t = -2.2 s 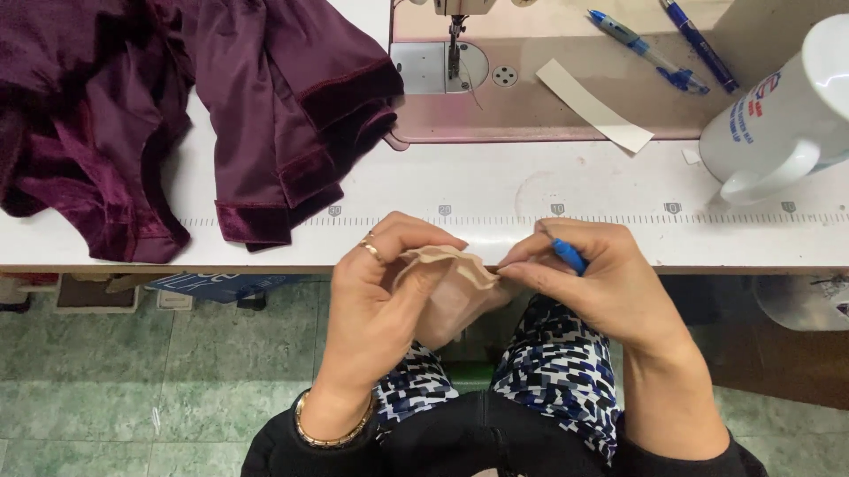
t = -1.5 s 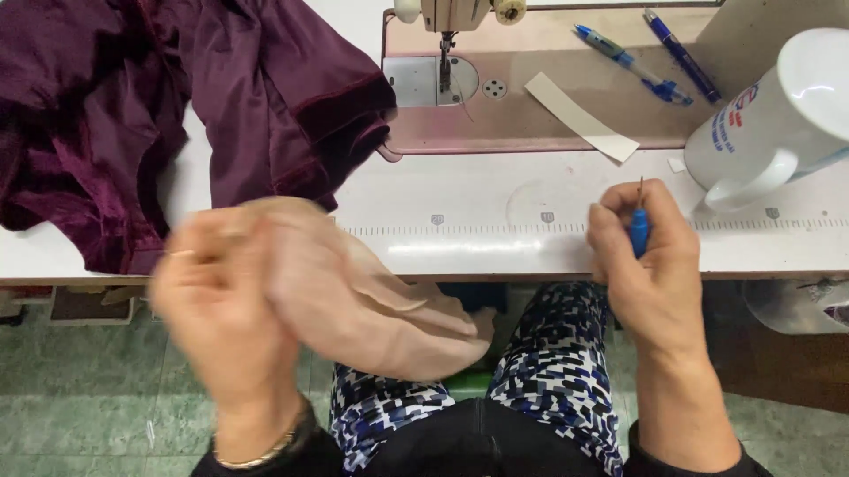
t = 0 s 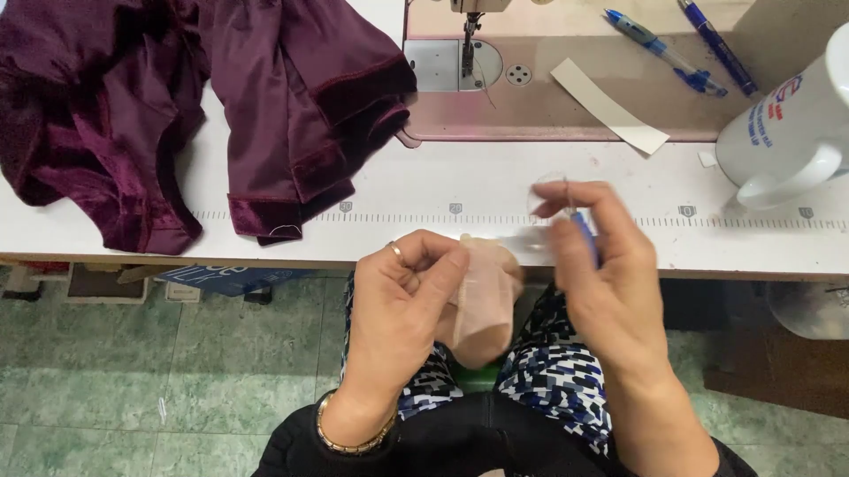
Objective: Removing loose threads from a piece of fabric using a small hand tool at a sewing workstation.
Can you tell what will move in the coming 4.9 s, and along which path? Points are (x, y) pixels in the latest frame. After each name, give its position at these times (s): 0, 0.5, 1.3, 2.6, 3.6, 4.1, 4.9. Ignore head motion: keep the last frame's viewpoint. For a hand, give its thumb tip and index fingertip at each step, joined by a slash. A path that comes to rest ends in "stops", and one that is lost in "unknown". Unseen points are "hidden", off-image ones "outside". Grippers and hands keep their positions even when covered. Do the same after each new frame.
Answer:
beige fabric piece: (483, 302) (484, 296) (485, 291) (484, 289) (492, 285) (489, 291) (488, 291)
blue seam ripper: (582, 235) (563, 311) (567, 315) (562, 317) (578, 320) (568, 320) (568, 321)
left hand: (465, 253)/(469, 270) (468, 255)/(475, 262) (472, 260)/(480, 261) stops
right hand: (563, 219)/(537, 202) (507, 281)/(486, 245) (505, 282)/(484, 246) (503, 274)/(486, 243) (520, 274)/(506, 236) (506, 280)/(492, 245) (507, 281)/(491, 245)

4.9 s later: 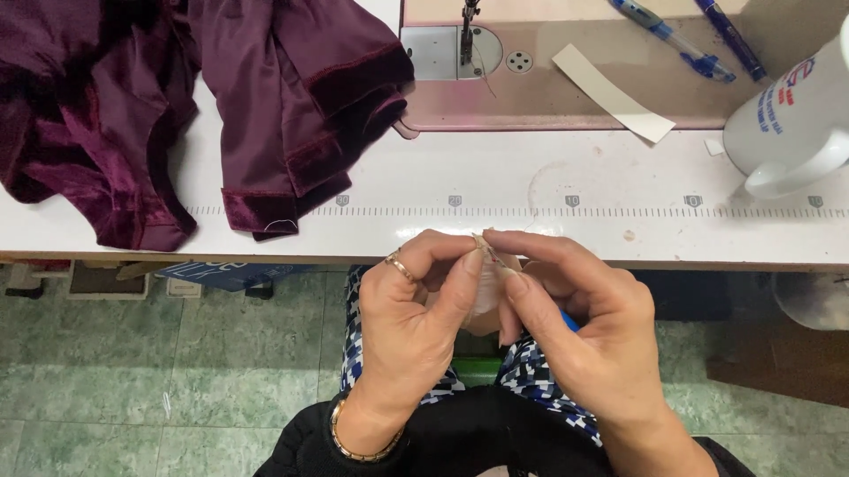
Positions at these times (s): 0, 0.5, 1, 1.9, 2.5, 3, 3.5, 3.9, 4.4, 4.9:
beige fabric piece: (486, 289) (486, 290) (486, 288) (487, 290) (487, 289) (494, 268) (502, 290) (506, 291) (491, 291) (506, 300)
blue seam ripper: (568, 319) (567, 319) (568, 322) (568, 328) hidden hidden (590, 249) (571, 268) (570, 279) (587, 256)
left hand: (474, 259)/(484, 256) (476, 258)/(485, 257) (476, 256)/(484, 259) (478, 260)/(487, 261) (479, 261)/(487, 263) (494, 270)/(498, 264) (486, 267)/(490, 272) (492, 265)/(499, 263) (490, 254)/(496, 245) (481, 260)/(502, 235)
right hand: (505, 279)/(488, 241) (503, 276)/(487, 242) (508, 272)/(485, 243) (508, 280)/(491, 242) (507, 279)/(492, 244) (513, 274)/(502, 254) (591, 220)/(553, 234) (521, 256)/(530, 253) (502, 272)/(510, 263) (541, 244)/(533, 262)

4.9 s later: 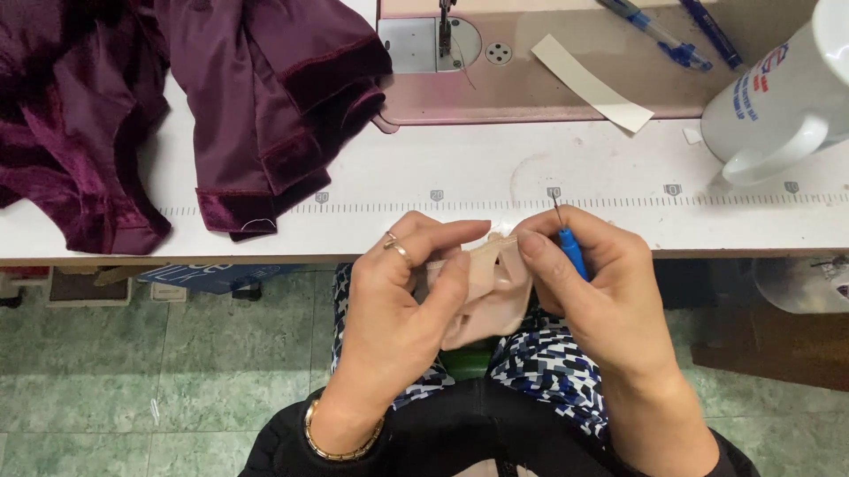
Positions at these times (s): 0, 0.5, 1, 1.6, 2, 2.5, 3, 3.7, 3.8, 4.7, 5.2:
beige fabric piece: (491, 294) (509, 302) (502, 299) (500, 313) (476, 285) (462, 282) (462, 284) (464, 291) (464, 291) (483, 292) (487, 285)
blue seam ripper: (570, 248) (564, 252) (557, 258) (552, 260) (550, 280) (548, 309) (547, 309) hidden hidden hidden (554, 263)
left hand: (464, 255)/(485, 229) (486, 264)/(477, 261) (493, 261)/(476, 279) (490, 267)/(485, 282) (459, 237)/(456, 259) (447, 236)/(455, 258) (455, 242)/(456, 261) (457, 247)/(463, 261) (458, 247)/(463, 262) (479, 260)/(483, 274) (469, 257)/(472, 275)
right hand: (524, 237)/(517, 256) (518, 241)/(519, 258) (509, 249)/(515, 264) (504, 250)/(508, 265) (501, 278)/(474, 243) (482, 273)/(461, 237) (483, 271)/(462, 239) (486, 269)/(468, 244) (486, 270)/(470, 245) (498, 257)/(488, 248) (513, 246)/(516, 247)

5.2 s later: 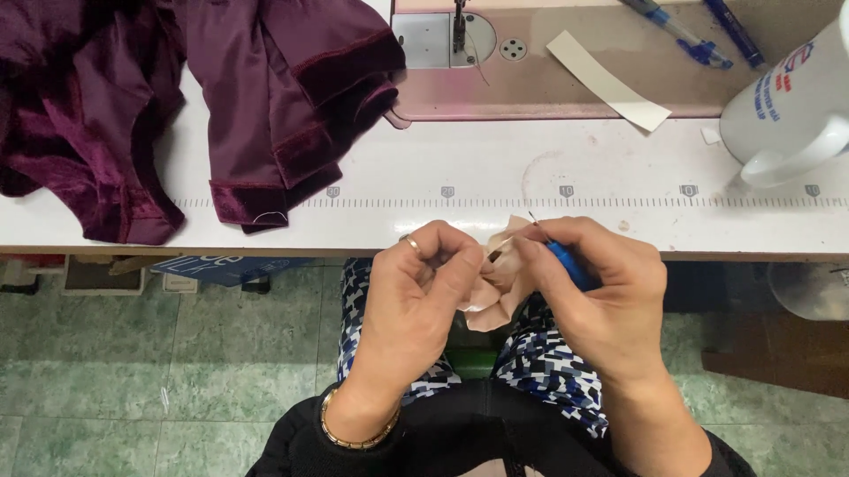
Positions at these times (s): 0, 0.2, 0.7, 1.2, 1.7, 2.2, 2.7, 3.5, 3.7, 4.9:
beige fabric piece: (497, 281) (496, 282) (482, 282) (481, 281) (480, 281) (480, 288) (484, 290) (486, 282) (493, 277) (456, 367)
blue seam ripper: (565, 260) (562, 263) hidden hidden hidden hidden hidden (534, 257) (552, 262) (566, 255)
left hand: (479, 251)/(482, 270) (481, 250)/(477, 264) (468, 238)/(475, 258) (473, 243)/(475, 257) (473, 241)/(476, 258) (472, 240)/(478, 259) (479, 244)/(482, 266) (482, 243)/(490, 260) (483, 246)/(487, 265) (369, 228)/(396, 239)
right hand: (524, 242)/(527, 243) (527, 244)/(520, 231) (507, 266)/(481, 235) (507, 261)/(481, 238) (507, 261)/(481, 241) (509, 265)/(486, 243) (506, 262)/(491, 248) (504, 255)/(499, 239) (507, 251)/(516, 253) (525, 248)/(504, 245)

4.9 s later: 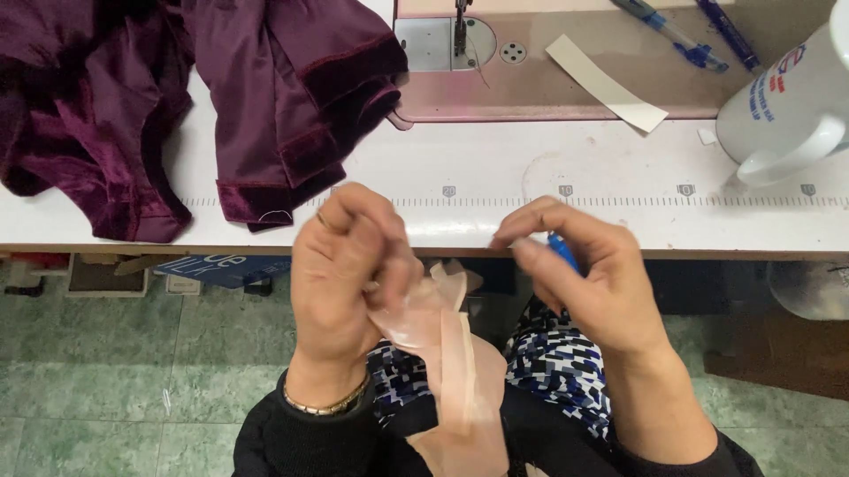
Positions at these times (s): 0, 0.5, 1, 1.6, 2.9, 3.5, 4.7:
beige fabric piece: (454, 358) (418, 354) (520, 320) (525, 306) (525, 287) (483, 280) (452, 322)
blue seam ripper: (561, 252) (498, 284) (552, 272) (590, 241) (609, 222) hidden (563, 268)
left hand: (370, 223)/(396, 235) (281, 200)/(314, 219) (449, 296)/(441, 213) (479, 272)/(475, 250) (460, 256)/(451, 266) (447, 232)/(458, 260) (454, 239)/(456, 262)
right hand: (521, 245)/(502, 243) (461, 294)/(448, 287) (500, 271)/(496, 280) (541, 232)/(547, 259) (570, 204)/(580, 244) (568, 224)/(534, 200) (506, 267)/(514, 265)

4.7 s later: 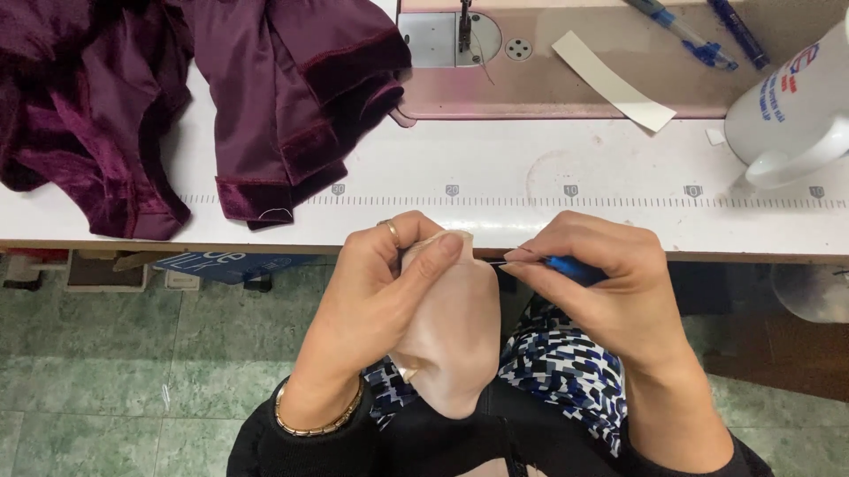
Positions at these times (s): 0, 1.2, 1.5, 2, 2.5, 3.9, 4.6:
beige fabric piece: (454, 322) (434, 331) (438, 280) (434, 300) (445, 296) (429, 272) (424, 288)
blue seam ripper: (568, 268) (541, 244) (547, 255) (510, 265) (581, 199) (555, 233) (515, 265)
left hand: (457, 238)/(459, 261) (443, 271)/(431, 256) (401, 244)/(407, 259) (450, 245)/(402, 282) (407, 255)/(386, 288) (444, 247)/(450, 242) (443, 219)/(428, 232)
right hand: (510, 266)/(517, 265) (488, 249)/(492, 259) (489, 266)/(483, 242) (450, 255)/(443, 235) (554, 195)/(543, 210) (508, 233)/(519, 236) (468, 271)/(473, 258)

